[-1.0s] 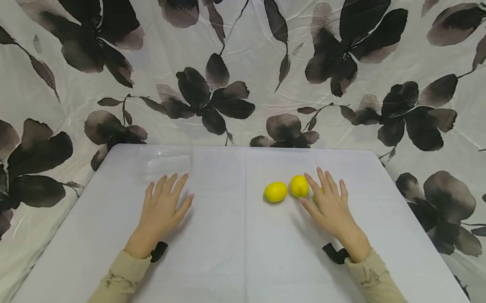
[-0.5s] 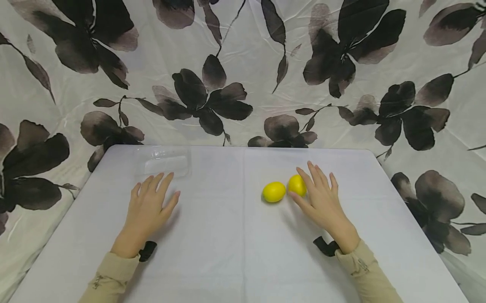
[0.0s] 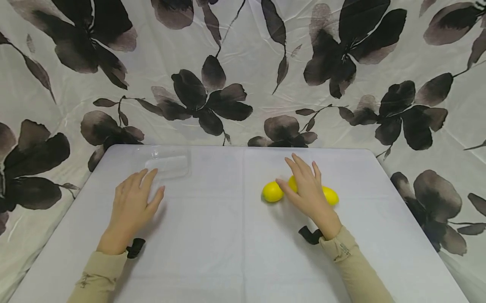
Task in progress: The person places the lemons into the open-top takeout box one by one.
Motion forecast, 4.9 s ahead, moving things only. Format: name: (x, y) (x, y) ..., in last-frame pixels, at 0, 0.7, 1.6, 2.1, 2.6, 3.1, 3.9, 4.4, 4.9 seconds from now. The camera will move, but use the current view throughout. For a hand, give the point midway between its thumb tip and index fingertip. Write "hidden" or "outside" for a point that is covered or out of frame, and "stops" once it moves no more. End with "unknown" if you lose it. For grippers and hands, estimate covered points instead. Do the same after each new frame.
clear plastic takeout box: (163, 163) (163, 163) (163, 163) (163, 163) (162, 164) (164, 163) (176, 173) (190, 183) (205, 190)
left hand: (154, 178) (137, 174) (126, 162) (128, 159) (136, 161) (138, 163) (148, 175) (162, 189) (179, 207)
right hand: (274, 169) (237, 162) (201, 153) (184, 157) (178, 163) (180, 165) (192, 175) (208, 183) (222, 182)

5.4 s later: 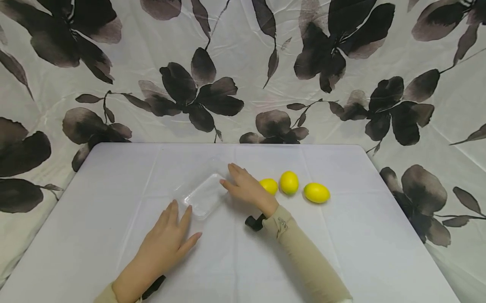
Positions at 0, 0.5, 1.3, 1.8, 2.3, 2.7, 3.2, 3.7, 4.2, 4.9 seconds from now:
clear plastic takeout box: (204, 190) (210, 191) (213, 192) stops
yellow lemon: (267, 188) (267, 188) (267, 188) (267, 188) (267, 188) (267, 188) (265, 188) (263, 189) (259, 195) (258, 185)
left hand: (189, 219) (205, 232) (219, 231) (193, 195) (194, 197) (194, 201) unknown
right hand: (219, 172) (216, 167) (212, 166) (223, 158) (240, 163) (252, 176) (256, 190) (256, 190) (249, 195) (249, 185)

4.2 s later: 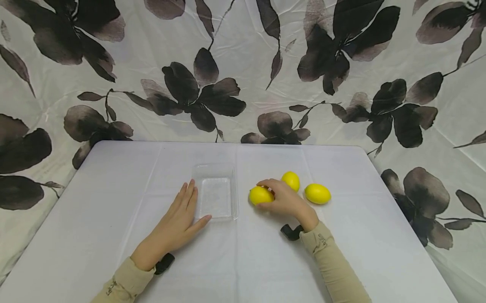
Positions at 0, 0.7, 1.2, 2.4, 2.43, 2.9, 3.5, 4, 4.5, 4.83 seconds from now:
yellow lemon: (261, 196) (261, 186) (241, 172) (215, 177) stops
right hand: (251, 195) (250, 186) (231, 172) (205, 177) (205, 177) (204, 180) (204, 179) (207, 175) (227, 167) (243, 164)

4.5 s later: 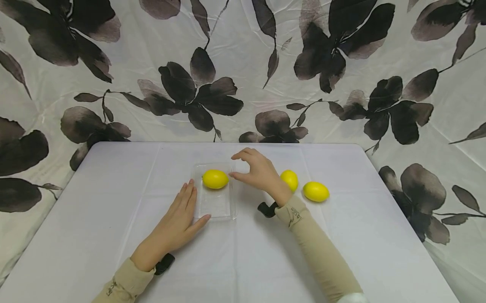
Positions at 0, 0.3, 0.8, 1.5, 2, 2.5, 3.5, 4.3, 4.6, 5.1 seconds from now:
yellow lemon: (289, 181) (289, 181) (289, 181) (289, 181) (287, 180) (287, 178) (265, 169) (228, 184) (225, 191) (220, 199)
right hand: (225, 167) (240, 163) (266, 166) (280, 174) (276, 178) (275, 176) (254, 167) (217, 183) (214, 190) (210, 197)

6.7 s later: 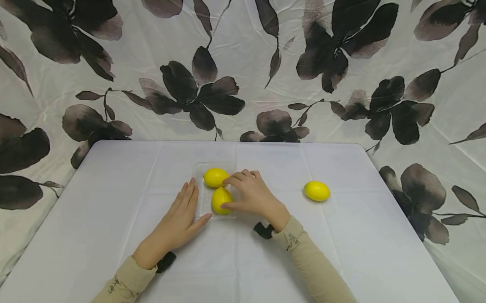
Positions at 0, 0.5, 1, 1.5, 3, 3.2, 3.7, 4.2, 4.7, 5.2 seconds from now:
yellow lemon: (317, 191) (317, 191) (317, 191) (317, 191) (305, 192) (298, 188) (276, 181) (239, 180) (216, 180) (208, 188)
right hand: (216, 195) (241, 186) (268, 183) (295, 184) (294, 190) (287, 187) (266, 179) (230, 178) (207, 179) (197, 187)

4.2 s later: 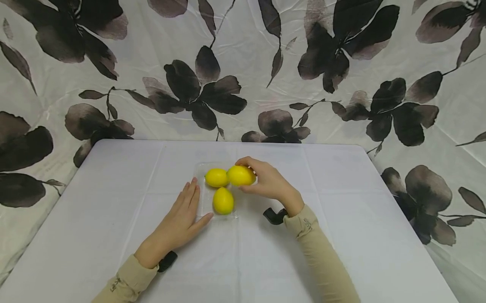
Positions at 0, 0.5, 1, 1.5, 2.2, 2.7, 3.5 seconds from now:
yellow lemon: (241, 176) (218, 177) (210, 185) (204, 190) stops
right hand: (231, 177) (209, 178) (199, 186) (196, 187) stops

